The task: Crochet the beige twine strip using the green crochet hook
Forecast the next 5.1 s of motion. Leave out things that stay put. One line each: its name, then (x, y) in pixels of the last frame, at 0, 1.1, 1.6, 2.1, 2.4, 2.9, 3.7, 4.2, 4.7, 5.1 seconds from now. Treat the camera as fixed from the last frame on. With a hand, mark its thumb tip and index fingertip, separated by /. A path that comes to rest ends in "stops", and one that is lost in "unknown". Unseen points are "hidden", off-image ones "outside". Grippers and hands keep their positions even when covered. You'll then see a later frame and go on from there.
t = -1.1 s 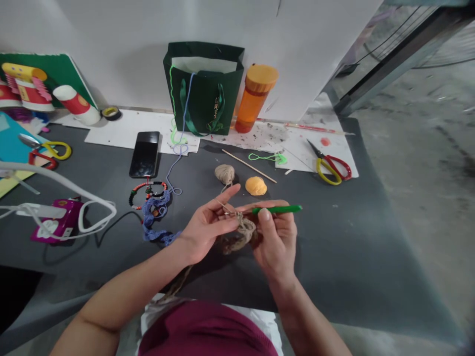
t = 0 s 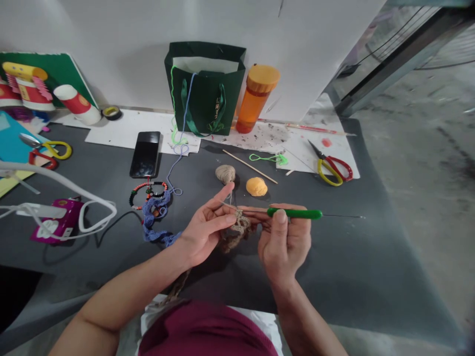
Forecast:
green crochet hook: (295, 214) (290, 216) (269, 207) (272, 206) (263, 228) (277, 205) (265, 242) (279, 206) (268, 229) (292, 213)
beige crocheted twine strip: (237, 232) (234, 235) (233, 240) (244, 229) (238, 240) (246, 228) (234, 241) (244, 232) (242, 236) (244, 232)
left hand: (238, 217)/(234, 186) (239, 216)/(234, 189) (242, 222)/(236, 187) (243, 224)/(221, 178) (243, 222)/(220, 176) (240, 219)/(229, 182) (239, 216)/(234, 187) stops
right hand: (275, 213)/(270, 207) (266, 213)/(262, 211) (257, 206)/(252, 207) (257, 204)/(252, 206) (243, 216)/(243, 213) (264, 206)/(259, 207) (242, 223)/(238, 218) (263, 207)/(256, 206) (247, 218)/(244, 215) (270, 212)/(266, 210)

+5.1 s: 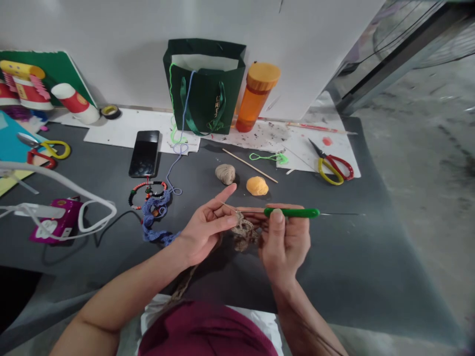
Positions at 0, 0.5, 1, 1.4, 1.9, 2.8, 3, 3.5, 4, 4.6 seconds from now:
green crochet hook: (292, 213) (271, 211) (273, 223) (288, 208) (262, 230) (285, 228) (262, 242) (282, 204) (271, 212) (279, 223)
beige crocheted twine strip: (244, 232) (246, 232) (239, 235) (233, 237) (237, 243) (234, 236) (230, 239) (235, 235) (241, 229) (242, 231)
left hand: (240, 219)/(237, 188) (243, 224)/(240, 190) (239, 217)/(234, 186) (237, 217)/(236, 190) (242, 222)/(227, 182) (237, 213)/(230, 184) (238, 213)/(232, 186) (237, 213)/(237, 190) (241, 218)/(236, 189) (239, 221)/(236, 184)
right hand: (270, 211)/(266, 209) (257, 209)/(252, 209) (249, 217)/(247, 214) (272, 207)/(266, 209) (243, 218)/(241, 215) (257, 219)/(251, 216) (241, 222)/(235, 218) (268, 203)/(260, 205) (255, 209)/(251, 208) (254, 217)/(253, 214)

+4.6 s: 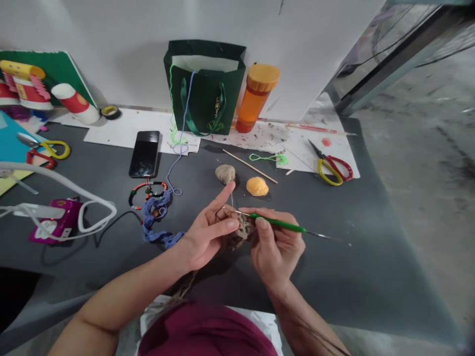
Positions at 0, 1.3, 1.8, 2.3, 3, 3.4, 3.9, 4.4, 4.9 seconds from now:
green crochet hook: (279, 223) (266, 231) (288, 209) (269, 215) (263, 211) (260, 210) stops
right hand: (254, 218)/(253, 214) (244, 221)/(244, 218) (272, 207)/(266, 209) (249, 213)/(244, 211) (247, 208)/(244, 209) stops

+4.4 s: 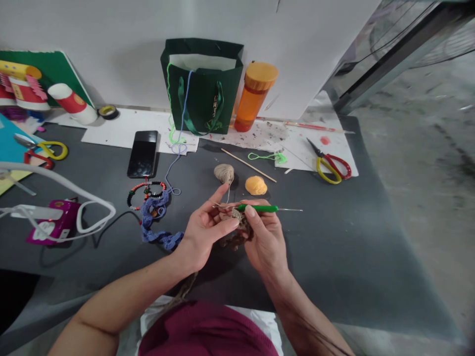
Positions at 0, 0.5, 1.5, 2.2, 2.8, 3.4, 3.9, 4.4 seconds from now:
green crochet hook: (259, 209) (259, 208) (260, 210) (259, 210) (265, 204) (287, 206) (262, 243) (280, 203)
beige crocheted twine strip: (239, 225) (239, 224) (240, 225) (239, 225) (241, 224) (231, 230) (226, 236) (228, 238)
left hand: (241, 221)/(228, 185) (241, 220)/(230, 186) (243, 222)/(236, 191) (241, 221)/(234, 188) (244, 224)/(238, 192) (237, 216)/(235, 188) (235, 213)/(232, 188) (236, 216)/(237, 192)
right hand: (245, 206)/(244, 206) (246, 206)/(244, 205) (242, 207)/(242, 205) (241, 209)/(242, 207) (250, 206)/(247, 205) (269, 208)/(264, 208) (241, 224)/(235, 219) (263, 206)/(258, 206)

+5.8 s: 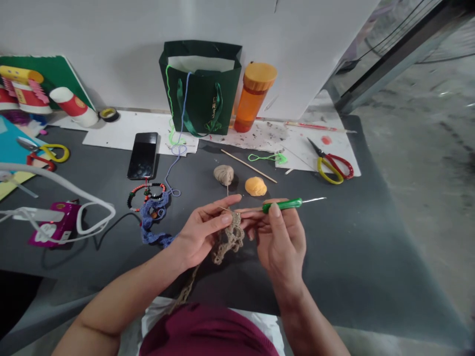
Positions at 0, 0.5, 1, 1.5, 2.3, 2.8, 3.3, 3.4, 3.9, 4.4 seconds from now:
green crochet hook: (284, 205) (267, 226) (272, 224) (285, 208) (278, 318) (258, 332) (258, 332) (259, 337) (250, 316) (251, 319)
beige crocheted twine strip: (231, 237) (228, 241) (229, 243) (225, 244) (225, 289) (219, 314) (220, 317) (220, 321) (218, 342) (218, 341)
beige twine ball: (223, 174) (223, 174) (223, 174) (223, 174) (223, 174) (219, 177) (219, 179) (219, 179) (219, 179) (213, 182)
left hand: (236, 216)/(238, 199) (237, 217)/(231, 191) (237, 220)/(235, 191) (235, 219)/(239, 193) (235, 277)/(263, 243) (240, 309)/(278, 285) (242, 313)/(283, 295) (246, 323)/(289, 306) outside (256, 355)/outside
right hand: (270, 205)/(263, 209) (243, 220)/(239, 215) (249, 220)/(247, 218) (270, 209)/(262, 211) (222, 232)/(208, 224) (264, 213)/(246, 195) (261, 206)/(254, 206) (232, 206)/(230, 199) (193, 220)/(188, 211) (230, 206)/(219, 203)

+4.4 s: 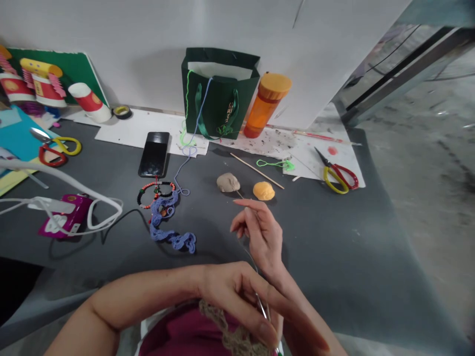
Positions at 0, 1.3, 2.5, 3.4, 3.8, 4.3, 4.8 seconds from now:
green crochet hook: (266, 318) (273, 345) (278, 347) (273, 350) (293, 283) (271, 222) (278, 219)
beige crocheted twine strip: (234, 338) (234, 331) (235, 326) (232, 334) (234, 278) (234, 246) (234, 243)
beige twine ball: (228, 183) (225, 185) (225, 185) (222, 189) (218, 188) stops
left hand: (274, 353)/outside (268, 345)/(309, 337) (270, 338)/(314, 335) outside (261, 250)/(275, 229) (248, 216)/(237, 180) (254, 221)/(237, 179)
right hand: (243, 208)/(231, 204) (331, 225)/(290, 211) (256, 199)/(256, 206) (353, 280)/(340, 288) (260, 216)/(258, 203) (249, 219)/(247, 216) (260, 215)/(259, 214)

